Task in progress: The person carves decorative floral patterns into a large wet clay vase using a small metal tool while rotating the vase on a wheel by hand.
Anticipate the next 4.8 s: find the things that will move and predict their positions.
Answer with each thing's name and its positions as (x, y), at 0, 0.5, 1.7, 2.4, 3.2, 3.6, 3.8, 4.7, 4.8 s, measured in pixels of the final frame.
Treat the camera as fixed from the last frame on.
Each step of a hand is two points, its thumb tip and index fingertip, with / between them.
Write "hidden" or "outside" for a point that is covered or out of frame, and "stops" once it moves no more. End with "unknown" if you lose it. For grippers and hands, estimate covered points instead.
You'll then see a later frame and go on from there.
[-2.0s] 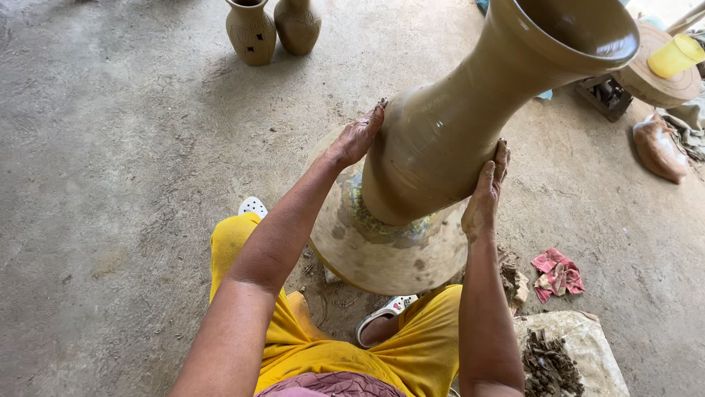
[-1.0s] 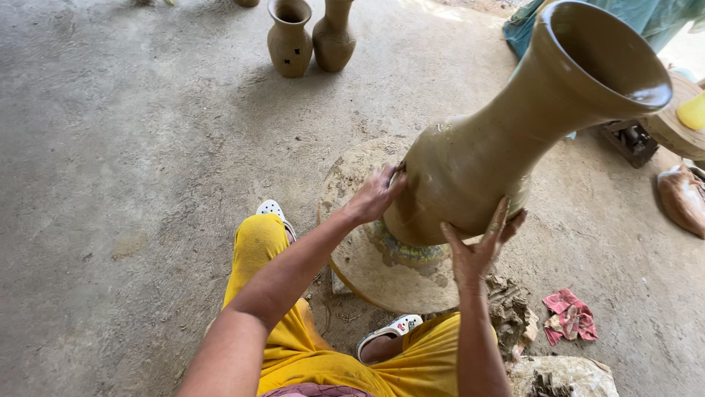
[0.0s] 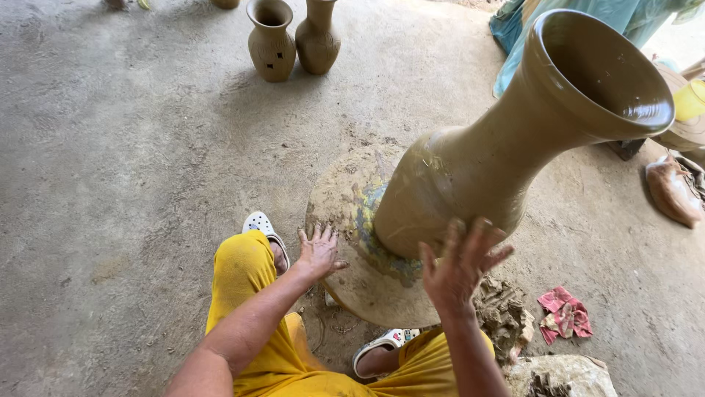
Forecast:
large wet clay vase: (501, 154) (504, 138) (510, 141) (501, 144) (499, 146) (496, 146) (499, 145) (490, 146) (490, 149)
left hand: (347, 267)/(335, 230) (353, 292)/(342, 249) (394, 367)/(395, 348) (375, 344)/(381, 323) (377, 351)/(381, 329) (375, 331)/(379, 311) (353, 283)/(351, 252) (387, 354)/(385, 332) (384, 344)/(385, 326)
right hand: (438, 241)/(468, 223) (357, 191)/(343, 168) (387, 233)/(395, 211) (470, 221)/(507, 202) (516, 179)/(527, 165) (521, 170)/(517, 160) (506, 200)/(517, 173) (482, 255)/(492, 233) (487, 257)/(491, 239)

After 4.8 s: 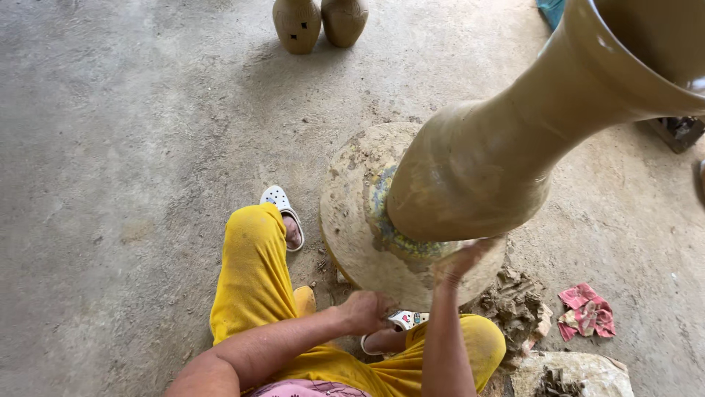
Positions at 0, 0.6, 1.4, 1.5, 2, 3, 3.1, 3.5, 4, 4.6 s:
left hand: (391, 328)/(394, 310) (361, 286)/(358, 249) (376, 345)/(398, 313) (374, 349)/(393, 315) (356, 294)/(366, 268) (358, 285)/(363, 259) (354, 283)/(356, 253) (368, 330)/(374, 284) (371, 336)/(382, 301) (359, 310)/(357, 299)
right hand: (504, 249)/(511, 231) (521, 251)/(529, 233) (527, 244)/(549, 223) (514, 244)/(535, 226) (460, 218)/(511, 213) (453, 197)/(483, 170) (441, 206)/(462, 183) (397, 250)/(412, 236) (491, 240)/(488, 227) (447, 216)/(501, 195)

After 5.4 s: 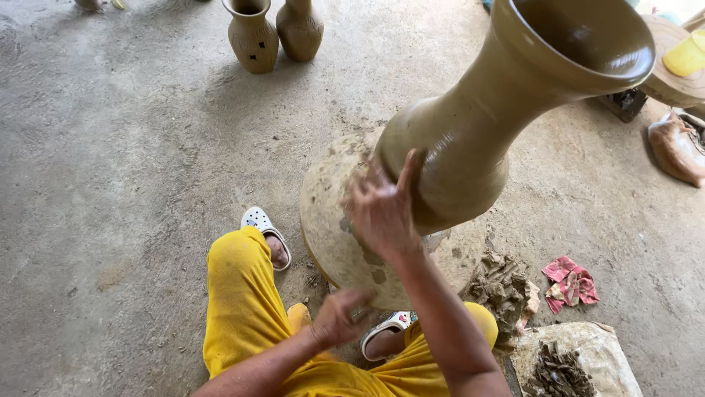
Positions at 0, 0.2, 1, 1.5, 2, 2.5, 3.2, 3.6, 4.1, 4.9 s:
large wet clay vase: (485, 121) (483, 122) (483, 126) (482, 131) (480, 131) (492, 119) (480, 116) (354, 152) stops
round pottery wheel: (388, 232) (385, 228) (397, 226) (400, 230) (404, 227) (412, 218) (395, 238) (386, 236) stops
left hand: (373, 311)/(375, 296) (366, 197)/(348, 160) (393, 231)/(384, 185) (419, 221)/(395, 146) (395, 160)/(379, 115) (395, 193)/(388, 157) (398, 137)/(394, 108) (356, 195)/(358, 193) (322, 256)/(331, 257) (342, 280)/(349, 275)
right hand: (343, 202)/(353, 185) (503, 181)/(524, 156) (497, 215)/(490, 199) (427, 241)/(477, 218) (452, 238)/(470, 224) (457, 226)/(477, 221) (470, 210)/(460, 195) (438, 269)/(438, 252) outside outside

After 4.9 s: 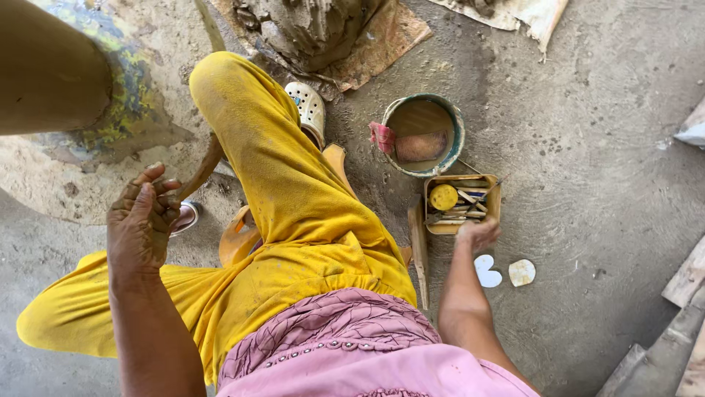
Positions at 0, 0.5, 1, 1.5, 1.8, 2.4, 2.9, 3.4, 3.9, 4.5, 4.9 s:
large wet clay vase: (46, 72) (46, 72) (46, 72) (46, 72) outside outside outside outside outside outside outside
round pottery wheel: (105, 110) (105, 110) (105, 110) (105, 110) (59, 107) (108, 85) (112, 80) (121, 83) (101, 82) (113, 82) (117, 81)
thin blue carving tool: hidden hidden hidden (234, 200) (198, 149) outside outside outside outside outside outside
left hand: (145, 182)/(156, 166) (166, 176)/(171, 160) (200, 179)/(208, 145) (154, 183)/(138, 164) (8, 136)/outside outside outside outside outside outside outside
right hand: (467, 206)/(478, 201) (531, 158)/(541, 146) (337, 156)/(325, 145) (231, 197)/(208, 187) (171, 128)/(130, 109) outside outside outside outside outside outside

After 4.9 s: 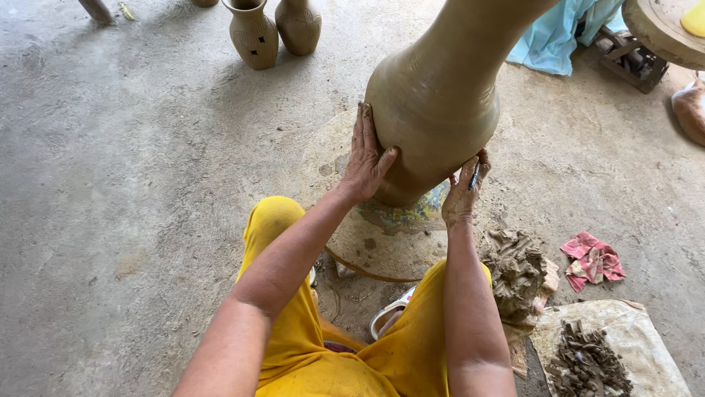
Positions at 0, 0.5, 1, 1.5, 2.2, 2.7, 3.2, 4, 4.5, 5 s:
large wet clay vase: (443, 90) (434, 97) (435, 83) (451, 68) stops
round pottery wheel: (394, 204) (387, 205) (377, 196) (382, 193) stops
thin blue carving tool: (475, 175) (524, 211) (430, 219) (418, 242) (393, 247) (396, 242) (397, 244) (398, 236) (381, 209) (362, 221)
left hand: (399, 150)/(366, 106) (356, 143)/(341, 123) (408, 178)/(359, 116) (394, 176)/(401, 162) (372, 170)/(377, 154) (373, 167)/(379, 152) (374, 172)/(381, 157) (363, 169)/(359, 137) (361, 173)/(369, 150) (356, 169)/(361, 154)
right hand: (475, 159)/(480, 148) (520, 181)/(513, 178) (426, 217)/(430, 187) (400, 217)/(408, 200) (377, 218)/(377, 203) (384, 216)/(392, 202) (387, 217)/(392, 202) (383, 218)/(378, 211) (363, 239)/(363, 250) (392, 234)/(372, 257)

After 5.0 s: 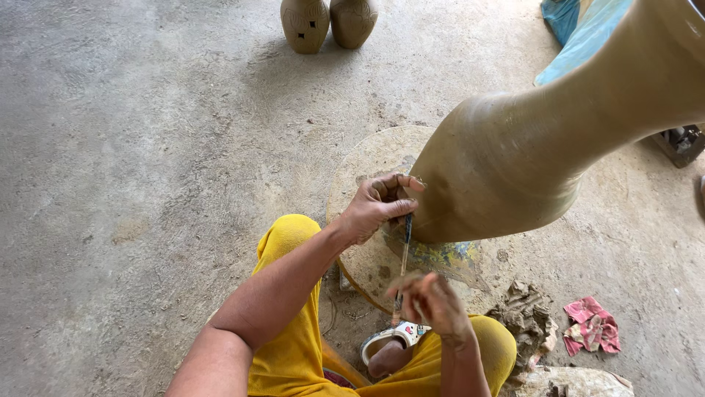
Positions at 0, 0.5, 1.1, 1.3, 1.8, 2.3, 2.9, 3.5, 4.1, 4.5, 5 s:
large wet clay vase: (545, 132) (545, 132) (524, 144) (521, 141) (516, 148) (515, 149) (516, 149) (518, 149) (527, 151) (522, 148) (521, 143)
thin blue carving tool: (404, 259) (429, 318) (546, 237) (540, 247) (463, 301) (465, 257) (464, 260) (463, 263) (526, 278) (527, 265) (527, 265)
left hand: (413, 205)/(420, 190) (420, 223)/(427, 215) (440, 235)/(417, 146) (444, 224)/(416, 142) (452, 222)/(415, 147) (450, 218)/(415, 146) (453, 219)/(416, 147) (440, 223)/(413, 150) (388, 197)/(388, 149) (365, 229)/(375, 189) (383, 263)/(380, 222)
right hand: (433, 280)/(402, 297) (426, 272)/(421, 261) (538, 220)/(573, 209) (526, 228)/(561, 214) (461, 269)/(467, 254) (462, 237)/(474, 241) (467, 232)/(475, 237) (462, 233)/(475, 234) (529, 254)/(536, 246) (523, 248)/(535, 232) (522, 243)/(532, 230)

